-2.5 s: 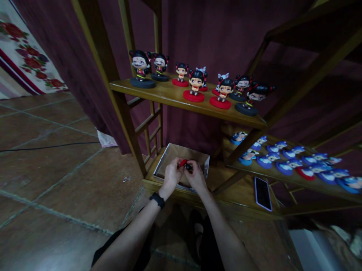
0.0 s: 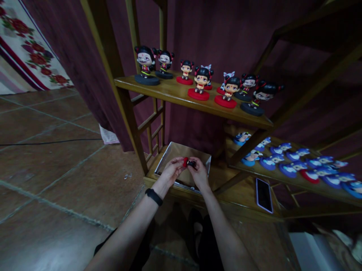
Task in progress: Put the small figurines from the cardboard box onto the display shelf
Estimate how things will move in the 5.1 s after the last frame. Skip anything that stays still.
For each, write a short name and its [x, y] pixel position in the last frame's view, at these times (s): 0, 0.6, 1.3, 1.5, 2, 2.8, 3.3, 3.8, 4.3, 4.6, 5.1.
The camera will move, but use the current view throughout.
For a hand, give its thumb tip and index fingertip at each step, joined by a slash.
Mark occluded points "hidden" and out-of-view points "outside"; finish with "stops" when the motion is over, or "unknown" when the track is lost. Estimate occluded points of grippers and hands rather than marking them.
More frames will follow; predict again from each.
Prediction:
small black-haired figurine with red base: [189, 163] [190, 162] [188, 162] [188, 162] [191, 165] [189, 164] [189, 164] [188, 165] [187, 166] [188, 169] [189, 198]
left hand: [184, 163]/[184, 159] [186, 163]/[186, 161] [188, 167]/[189, 161] [186, 168]/[189, 160] [184, 172]/[190, 160] [187, 170]/[188, 158] [191, 166]/[188, 163] [189, 166]/[186, 164] [189, 166]/[186, 165] [190, 169]/[187, 168] [190, 198]/[187, 195]
right hand: [190, 167]/[190, 159] [191, 165]/[192, 159] [191, 164]/[191, 159] [193, 164]/[192, 160] [195, 163]/[193, 163] [194, 163]/[192, 163] [191, 165]/[191, 162] [188, 167]/[187, 164] [188, 167]/[187, 165] [189, 169]/[188, 168] [194, 200]/[190, 196]

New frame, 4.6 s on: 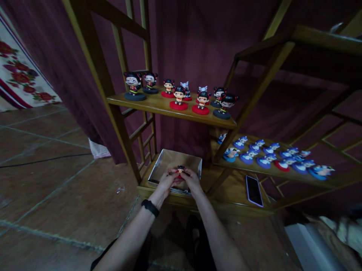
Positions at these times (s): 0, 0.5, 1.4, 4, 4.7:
small black-haired figurine with red base: [180, 172] [181, 199] [181, 233] [179, 227] [183, 227]
left hand: [181, 172]/[179, 172] [183, 199]/[180, 197] [182, 231]/[179, 226] [181, 229]/[179, 226] [187, 232]/[186, 226]
right hand: [181, 173]/[180, 172] [185, 200]/[182, 197] [183, 233]/[180, 226] unknown

